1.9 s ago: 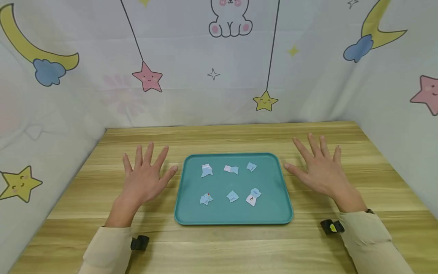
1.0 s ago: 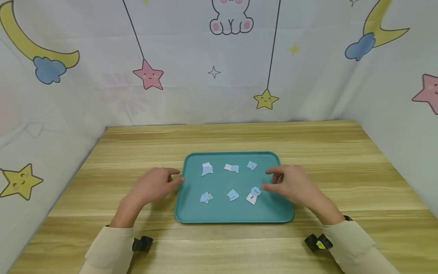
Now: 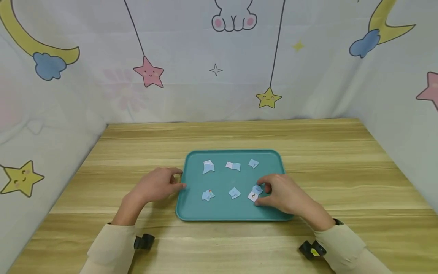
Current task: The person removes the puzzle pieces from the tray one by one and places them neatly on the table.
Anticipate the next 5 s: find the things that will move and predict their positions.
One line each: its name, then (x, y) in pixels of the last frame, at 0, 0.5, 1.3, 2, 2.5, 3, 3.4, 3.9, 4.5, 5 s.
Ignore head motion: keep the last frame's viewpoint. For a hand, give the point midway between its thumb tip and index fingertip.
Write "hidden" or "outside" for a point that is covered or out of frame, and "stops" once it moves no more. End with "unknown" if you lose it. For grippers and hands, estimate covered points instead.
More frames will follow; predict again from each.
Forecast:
blue and white puzzle piece with red mark: (255, 194) (255, 194) (254, 195) (258, 190) (269, 179) (276, 174) (283, 170) (289, 168) (291, 161) (289, 158)
right hand: (252, 193) (251, 193) (250, 194) (255, 189) (264, 178) (272, 173) (279, 169) (284, 166) (286, 159) (284, 156)

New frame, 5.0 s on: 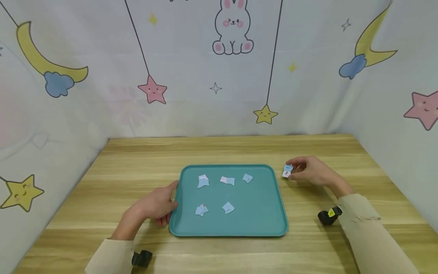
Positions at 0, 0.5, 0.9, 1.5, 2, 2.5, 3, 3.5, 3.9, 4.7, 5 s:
right hand: (282, 170) (279, 168) (279, 167) (282, 158) (280, 158) (278, 159) (270, 163) (261, 162) (254, 166) (246, 173) (244, 175)

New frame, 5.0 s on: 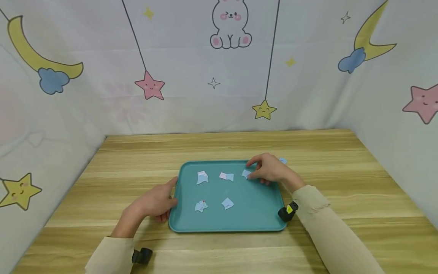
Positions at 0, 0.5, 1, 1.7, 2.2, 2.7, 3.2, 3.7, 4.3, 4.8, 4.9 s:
small light blue puzzle piece: (246, 174) (246, 173) (246, 174) (245, 173) (246, 172) (248, 171) (253, 169) (260, 169) (267, 169) (272, 169) (273, 169)
right hand: (244, 171) (242, 172) (240, 173) (240, 173) (241, 172) (243, 170) (248, 169) (254, 169) (260, 170) (266, 169) (267, 169)

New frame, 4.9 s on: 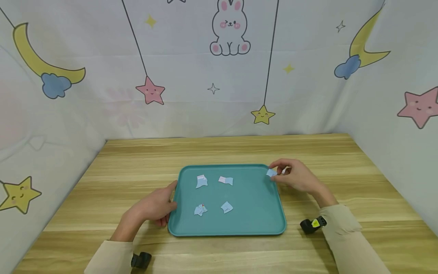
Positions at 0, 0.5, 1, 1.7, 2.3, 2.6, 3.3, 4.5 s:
small light blue puzzle piece: (272, 173) (281, 171) (287, 170) (293, 169) (296, 167) (297, 166) stops
right hand: (266, 173) (275, 171) (280, 170) (286, 168) (289, 166) (291, 166) stops

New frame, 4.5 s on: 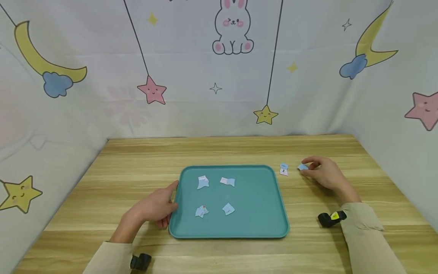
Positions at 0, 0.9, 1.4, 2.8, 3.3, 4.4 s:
right hand: (296, 166) (297, 164) (296, 155) (280, 157) (266, 165) (244, 185)

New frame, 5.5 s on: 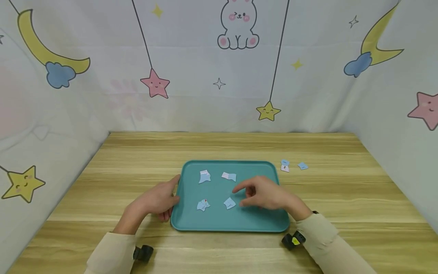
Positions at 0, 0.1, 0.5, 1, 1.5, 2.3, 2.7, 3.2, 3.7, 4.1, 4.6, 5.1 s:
squarish light blue puzzle piece: (229, 203) (229, 203) (229, 203) (229, 203) (229, 203) (229, 203) (236, 196) (241, 190) (248, 185) (252, 181) (255, 179) (257, 177)
right hand: (233, 198) (233, 199) (232, 199) (230, 200) (229, 200) (229, 201) (235, 193) (240, 188) (247, 184) (252, 181) (255, 178) (257, 177)

